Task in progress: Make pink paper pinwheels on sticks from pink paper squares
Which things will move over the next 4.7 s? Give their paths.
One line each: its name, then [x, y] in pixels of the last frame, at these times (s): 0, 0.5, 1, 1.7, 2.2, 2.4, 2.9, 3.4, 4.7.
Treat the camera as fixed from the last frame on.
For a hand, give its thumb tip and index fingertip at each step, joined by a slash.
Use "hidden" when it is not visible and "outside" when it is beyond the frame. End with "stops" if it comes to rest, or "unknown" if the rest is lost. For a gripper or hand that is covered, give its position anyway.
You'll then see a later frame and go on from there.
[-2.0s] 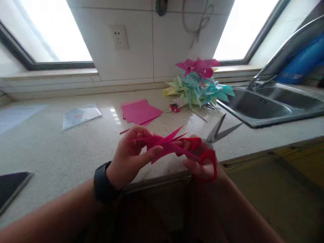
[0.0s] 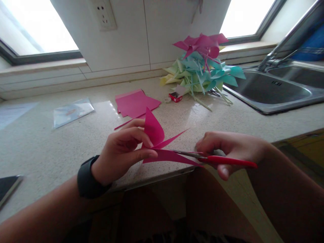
pink paper square with diagonal cuts: [157, 147] [161, 152] [163, 149] [163, 148] [162, 149] [163, 149] [162, 149] [160, 147] [161, 141]
red-handled scissors: [211, 159] [210, 159] [210, 158] [208, 157] [208, 157] [207, 157] [207, 157] [213, 139] [192, 129]
left hand: [159, 155]/[151, 151] [160, 155]/[163, 148] [159, 153]/[163, 151] [159, 153]/[165, 150] [158, 153]/[164, 150] [158, 154]/[164, 151] [157, 153]/[163, 150] [157, 150]/[160, 147] [151, 131]/[149, 132]
right hand: [229, 185]/[219, 170] [227, 187]/[220, 167] [227, 183]/[220, 167] [221, 179]/[219, 167] [222, 175]/[217, 169] [221, 177]/[217, 166] [217, 177]/[218, 166] [214, 153]/[220, 154] [191, 130]/[191, 130]

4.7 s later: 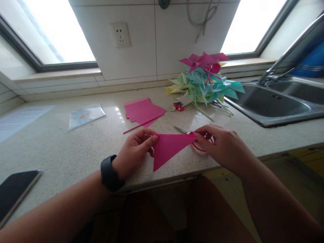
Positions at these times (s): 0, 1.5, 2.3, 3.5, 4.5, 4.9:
pink paper square with diagonal cuts: [167, 146] [169, 145] [166, 149] [168, 170] [159, 157] [151, 160]
red-handled scissors: [195, 137] [195, 137] [195, 137] [201, 140] [186, 134] [183, 141]
left hand: [158, 137]/[157, 138] [163, 153]/[167, 145] [160, 158]/[160, 139] [162, 181]/[166, 177] [153, 155]/[159, 152] [157, 152]/[156, 158]
right hand: [194, 138]/[194, 138] [161, 181]/[161, 154] [195, 176]/[186, 157] [204, 147]/[202, 144] [171, 145]/[178, 143] [174, 150]/[179, 149]

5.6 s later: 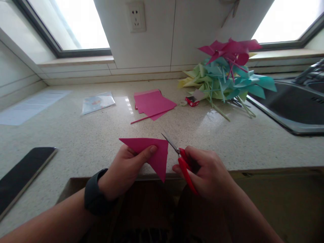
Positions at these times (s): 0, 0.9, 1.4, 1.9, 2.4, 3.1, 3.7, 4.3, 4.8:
pink paper square with diagonal cuts: [153, 153] [154, 155] [153, 154] [152, 152] [154, 151] [155, 149] [159, 145] [160, 150] [160, 155]
red-handled scissors: [182, 161] [181, 160] [183, 159] [199, 138] [207, 133] [210, 138] stops
left hand: [157, 146]/[158, 148] [158, 148]/[160, 148] [156, 147]/[158, 148] [154, 145]/[157, 149] [153, 148]/[157, 131] [153, 155]/[157, 134] [158, 152]/[161, 142] [157, 149]/[156, 146] [155, 150]/[155, 146]
right hand: [172, 167]/[191, 171] [171, 167]/[190, 171] [173, 164]/[191, 172] [188, 142]/[196, 151] [213, 136]/[214, 134] [195, 138]/[197, 139] [173, 151]/[177, 150] [182, 153]/[188, 143] [191, 156]/[179, 146]

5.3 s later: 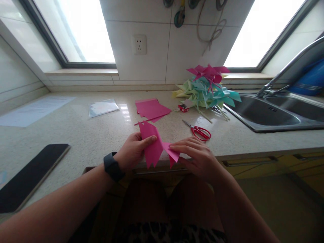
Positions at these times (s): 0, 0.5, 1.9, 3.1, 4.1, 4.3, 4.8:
pink paper square with diagonal cuts: [159, 146] [162, 139] [172, 144] [166, 141] [166, 137] stops
left hand: [159, 137]/[155, 141] [155, 131]/[161, 143] [160, 143]/[159, 131] [163, 162]/[165, 141] [162, 151]/[165, 150] [163, 150]/[165, 146] [164, 149]/[164, 146]
right hand: [176, 158]/[169, 150] [172, 151]/[174, 153] [184, 135]/[187, 135] [175, 144]/[168, 138] [168, 149]/[165, 147] [166, 147]/[163, 148] [165, 146]/[166, 145]

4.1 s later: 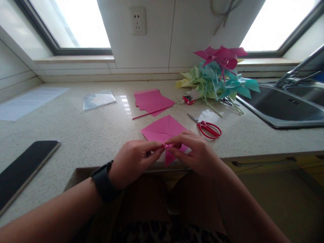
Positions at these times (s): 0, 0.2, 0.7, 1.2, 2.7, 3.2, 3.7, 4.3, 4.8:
left hand: [163, 152]/[166, 150] [164, 150]/[167, 144] [166, 149]/[166, 145] [162, 139]/[157, 146] [167, 148]/[164, 156] stops
right hand: [170, 149]/[167, 146] [168, 147]/[164, 147] [167, 146]/[168, 144] [168, 142]/[174, 142] [167, 145]/[172, 145] [168, 144]/[173, 145] [167, 146]/[173, 146] stops

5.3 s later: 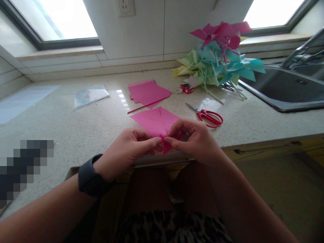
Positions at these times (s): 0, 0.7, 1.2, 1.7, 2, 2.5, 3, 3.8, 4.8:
red-handled scissors: [205, 115] [205, 115] [205, 115] [204, 115] [204, 116] [192, 164] [186, 167] stops
right hand: [164, 141]/[169, 138] [165, 141]/[170, 138] [177, 125]/[179, 130] [204, 117]/[210, 117] [204, 119]/[210, 123] [187, 179]/[196, 174] [181, 180]/[192, 177] [178, 178]/[190, 176] [178, 176]/[190, 175]

